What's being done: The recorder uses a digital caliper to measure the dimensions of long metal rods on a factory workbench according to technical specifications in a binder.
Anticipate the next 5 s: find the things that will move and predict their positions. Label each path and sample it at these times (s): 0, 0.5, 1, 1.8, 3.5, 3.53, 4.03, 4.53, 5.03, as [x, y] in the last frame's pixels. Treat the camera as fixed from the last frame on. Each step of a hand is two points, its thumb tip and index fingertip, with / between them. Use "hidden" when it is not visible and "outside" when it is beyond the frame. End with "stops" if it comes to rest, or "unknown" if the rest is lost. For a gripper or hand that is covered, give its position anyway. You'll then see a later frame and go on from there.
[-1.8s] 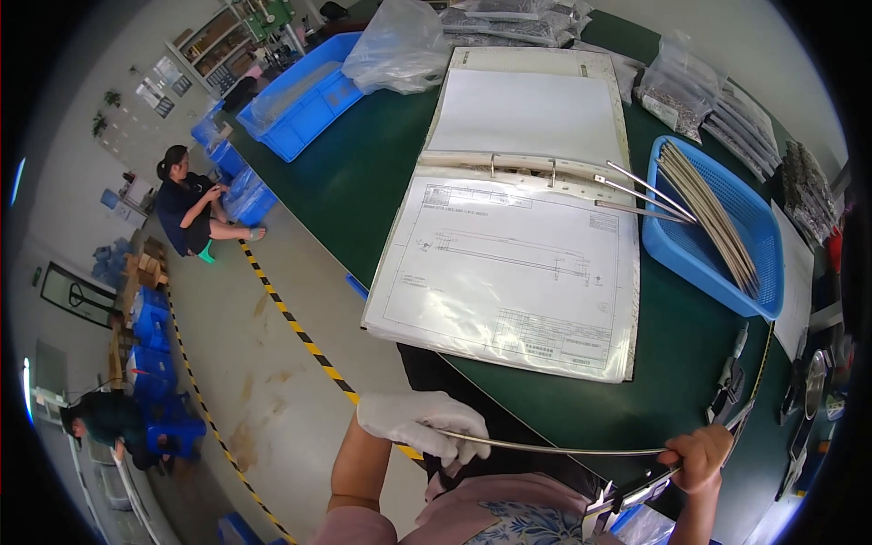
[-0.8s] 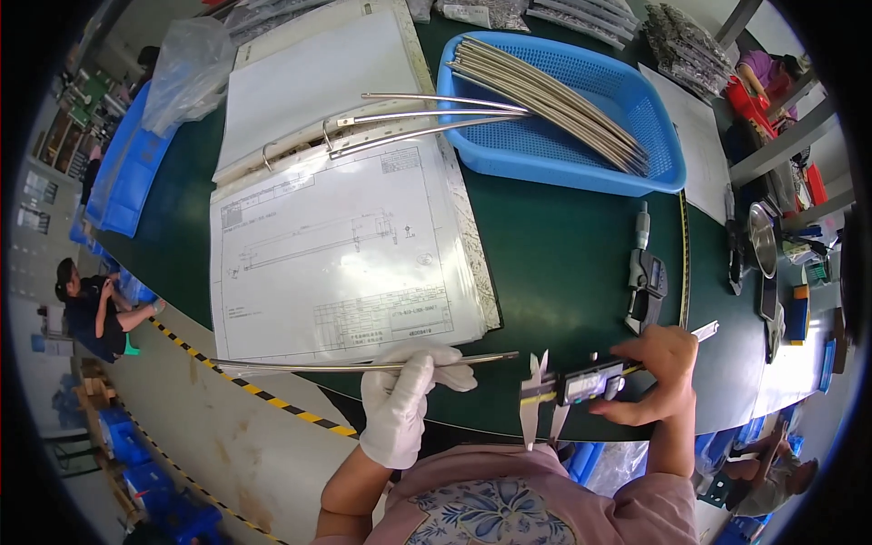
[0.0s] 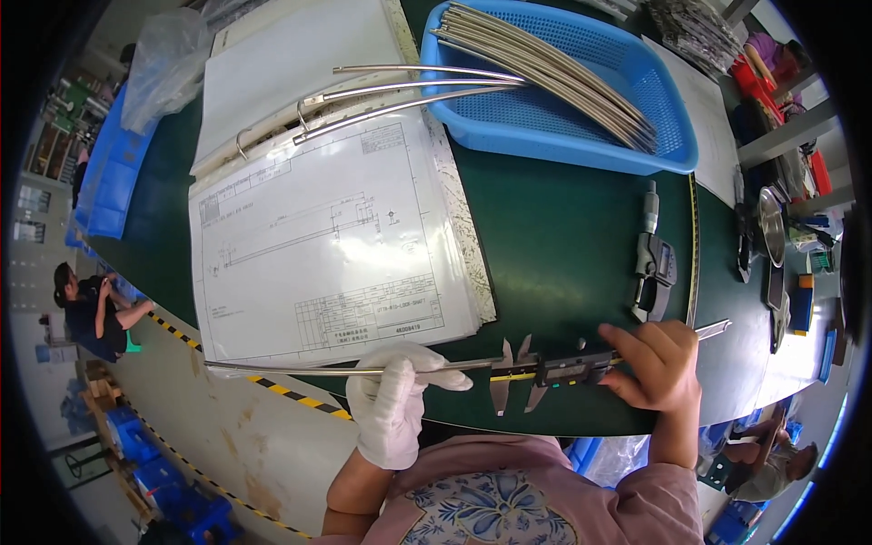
digital caliper: [586, 365] [584, 370] [578, 372] [588, 369] [572, 380] [572, 380] [572, 370] [568, 367] [564, 366]
long metal rod: [354, 372] [352, 376] [354, 377] [338, 375] [514, 12] [512, 11] [558, 50] stops
left hand: [392, 361]/[428, 359] [400, 366]/[437, 372] [392, 368]/[434, 375] [418, 363]/[449, 370] outside outside [550, 96]/[532, 100] [538, 89]/[535, 104] [535, 87]/[540, 106]
right hand: [598, 376]/[611, 326] [594, 378]/[608, 332] [588, 379]/[612, 342] [593, 377]/[616, 332] [570, 388]/[594, 355] [570, 388]/[594, 355] [568, 378]/[590, 346] [564, 377]/[583, 345] [564, 377]/[582, 344]

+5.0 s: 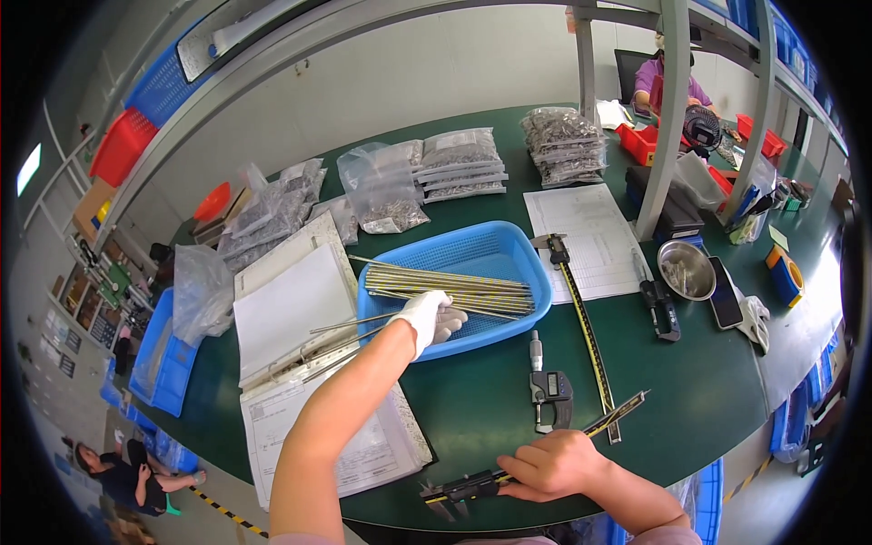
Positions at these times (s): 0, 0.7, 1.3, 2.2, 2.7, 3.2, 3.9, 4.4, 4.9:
digital caliper: [499, 478] [515, 487] [510, 503] [515, 473] [513, 475] stops
long metal rod: hidden [392, 453] [399, 467] [341, 508] [344, 511] [345, 518] [338, 512] [347, 516] [348, 516]
left hand: [448, 295]/[457, 306] [358, 436]/[375, 443] [442, 458]/[468, 464] [373, 482]/[398, 483] [380, 486]/[404, 485] [381, 493]/[409, 493] [369, 488]/[397, 486] [378, 491]/[407, 490] [379, 491]/[410, 494]
right hand: [503, 486]/[509, 461] [518, 453]/[519, 432] [510, 471]/[512, 458] [520, 480]/[522, 441] stops

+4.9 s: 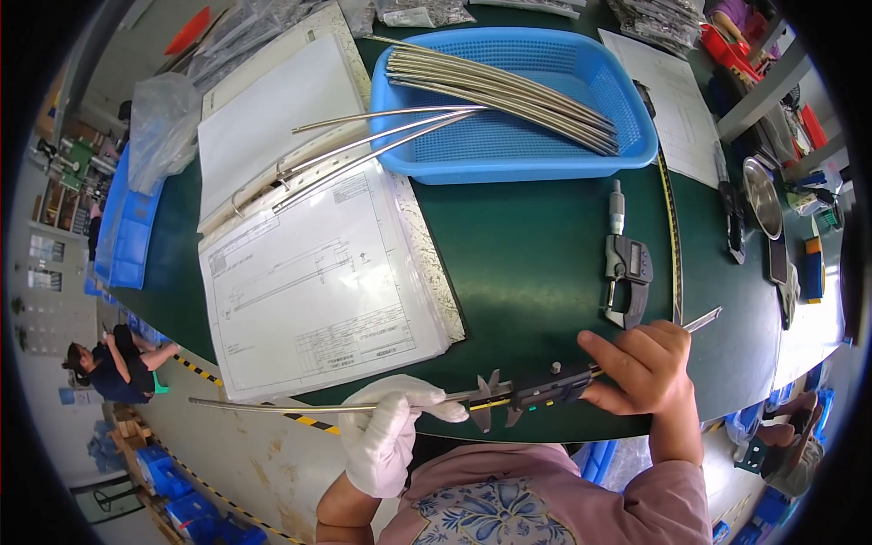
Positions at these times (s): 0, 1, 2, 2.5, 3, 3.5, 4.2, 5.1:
digital caliper: [565, 387] [588, 395] [587, 413] [573, 428] [573, 379] [568, 381] stops
long metal rod: [337, 409] [269, 350] [421, 414] [407, 388] [317, 401] [329, 399] [336, 404] [330, 415]
left hand: [389, 395]/[431, 395] [338, 414]/[381, 426] [303, 447]/[319, 423] [527, 393]/[546, 383] [377, 382]/[408, 375] [392, 384]/[425, 379] [406, 390]/[442, 386] [409, 392]/[432, 384]
right hand: [579, 384]/[588, 335] [587, 393]/[604, 344] [585, 371]/[594, 353] [568, 386]/[579, 367] [578, 390]/[596, 341] [578, 383]/[593, 340] [576, 385]/[595, 343] [570, 384]/[595, 348]

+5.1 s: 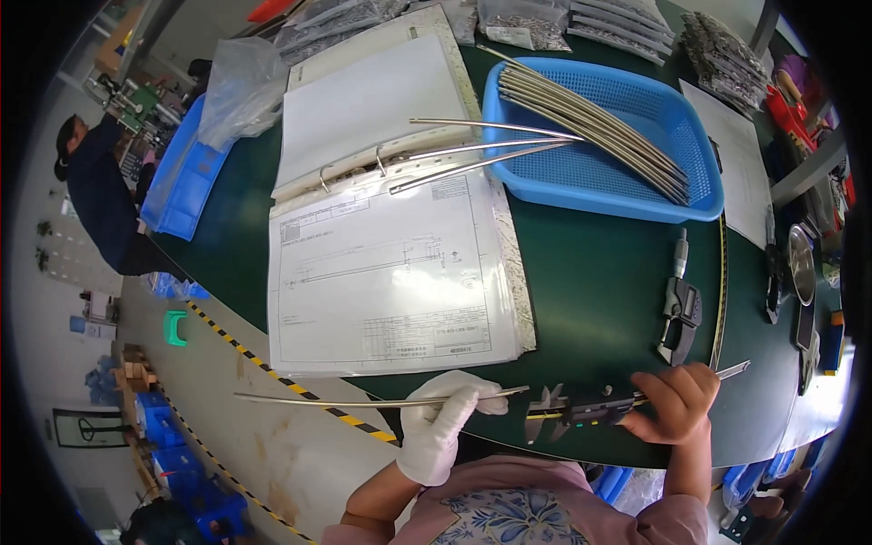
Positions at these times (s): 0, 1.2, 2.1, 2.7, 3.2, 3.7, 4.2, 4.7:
digital caliper: [610, 407] [624, 356] [625, 351] [617, 349] [614, 344] stops
long metal rod: [384, 403] [370, 411] [371, 406] [371, 406] [369, 395] stops
left hand: [469, 393]/[492, 388] [479, 412]/[495, 420] [486, 419]/[497, 418] [470, 416]/[481, 413] [447, 401]/[469, 403] [450, 397]/[470, 398] stops
right hand: [614, 408]/[643, 378] [620, 380]/[651, 350] [619, 372]/[643, 336] [614, 371]/[638, 333] [614, 366]/[635, 330] stops

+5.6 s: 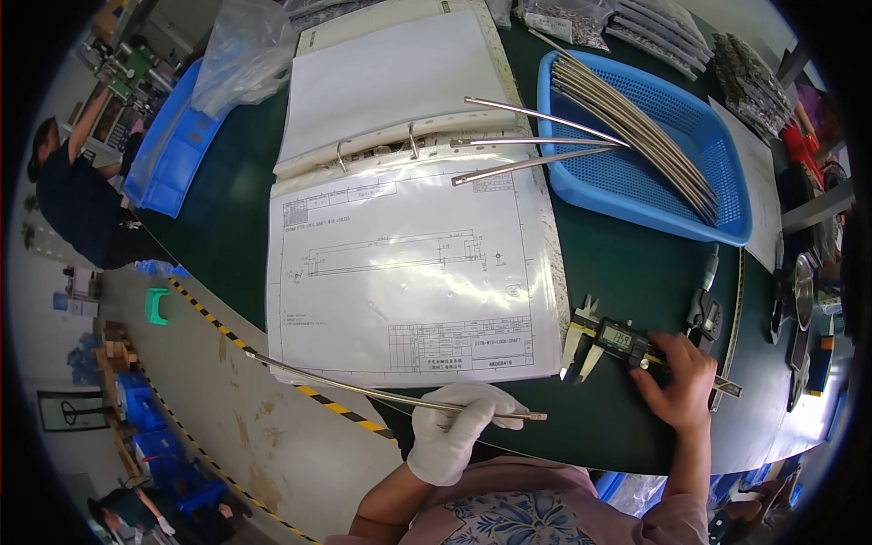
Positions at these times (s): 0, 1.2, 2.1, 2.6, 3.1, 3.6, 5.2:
digital caliper: [635, 347] [634, 347] [633, 346] [633, 346] [634, 346] [634, 347] [691, 312]
long metal rod: [394, 396] [396, 396] [394, 396] [393, 395] [393, 395] [391, 396] [354, 379]
left hand: [485, 403]/[503, 402] [482, 402]/[496, 404] [483, 402]/[501, 402] [486, 404]/[502, 404] [488, 404]/[502, 402] [487, 404]/[500, 401] [429, 371]/[443, 386]
right hand: [635, 369]/[655, 339] [633, 370]/[654, 338] [635, 370]/[654, 339] [638, 371]/[656, 339] [635, 369]/[655, 339] [633, 368]/[653, 338] [685, 331]/[714, 334]

